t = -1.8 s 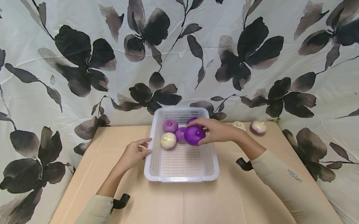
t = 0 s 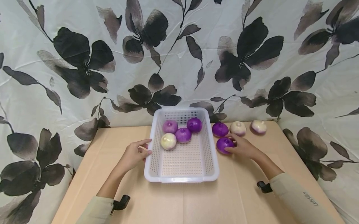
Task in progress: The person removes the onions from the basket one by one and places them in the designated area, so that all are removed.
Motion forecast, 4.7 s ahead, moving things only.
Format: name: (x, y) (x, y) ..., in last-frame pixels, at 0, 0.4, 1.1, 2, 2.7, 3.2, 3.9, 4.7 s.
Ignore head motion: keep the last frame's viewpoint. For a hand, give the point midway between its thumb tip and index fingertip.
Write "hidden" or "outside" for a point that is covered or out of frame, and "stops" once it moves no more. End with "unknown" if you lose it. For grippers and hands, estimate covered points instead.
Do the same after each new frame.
right hand: (224, 143) (224, 144) (224, 144) (209, 125) (169, 135) (161, 139) (164, 140) (163, 144)

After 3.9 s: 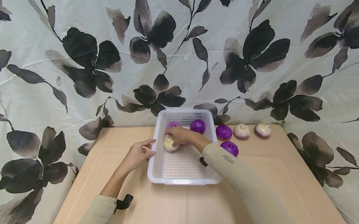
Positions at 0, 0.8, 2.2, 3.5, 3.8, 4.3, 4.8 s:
cream-white onion: (172, 143) (171, 146) (177, 132) (237, 131) (247, 137) (251, 145) (250, 148)
right hand: (168, 140) (167, 145) (173, 132) (237, 129) (246, 134) (251, 140) (251, 144)

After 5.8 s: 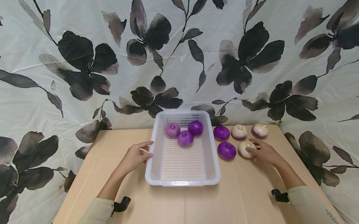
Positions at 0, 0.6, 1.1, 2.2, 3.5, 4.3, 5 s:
right hand: (248, 145) (252, 136) (236, 122) (191, 122) (180, 136) (180, 143) (178, 144)

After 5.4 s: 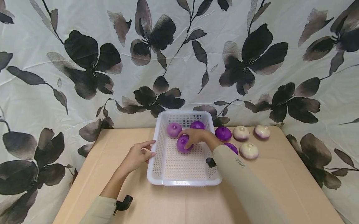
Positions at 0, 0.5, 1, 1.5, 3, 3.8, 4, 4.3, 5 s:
bright violet onion: (185, 144) (186, 136) (198, 132) (224, 132) (271, 147) stops
right hand: (181, 143) (182, 135) (194, 130) (221, 129) (273, 143) (273, 144) unknown

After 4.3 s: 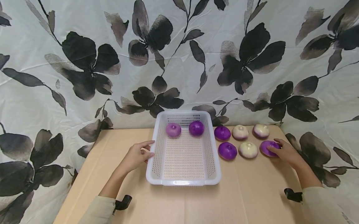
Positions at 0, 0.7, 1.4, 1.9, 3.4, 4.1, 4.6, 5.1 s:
dark purple onion: (196, 128) (196, 128) (196, 128) (196, 128) (194, 131) (191, 133) (191, 130) (193, 121)
right hand: (273, 143) (261, 123) (217, 110) (195, 114) (190, 130) (187, 133) (186, 130) (188, 120)

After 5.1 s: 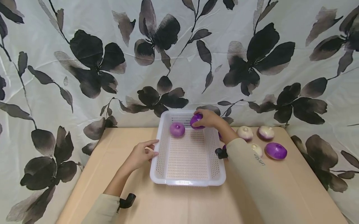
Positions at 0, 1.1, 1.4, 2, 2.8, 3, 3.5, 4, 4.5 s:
dark purple onion: (198, 121) (232, 127) (242, 139) (242, 164) (237, 176) stops
right hand: (193, 120) (227, 124) (236, 136) (236, 163) (232, 176) (232, 176) (233, 175) (234, 175) (233, 157)

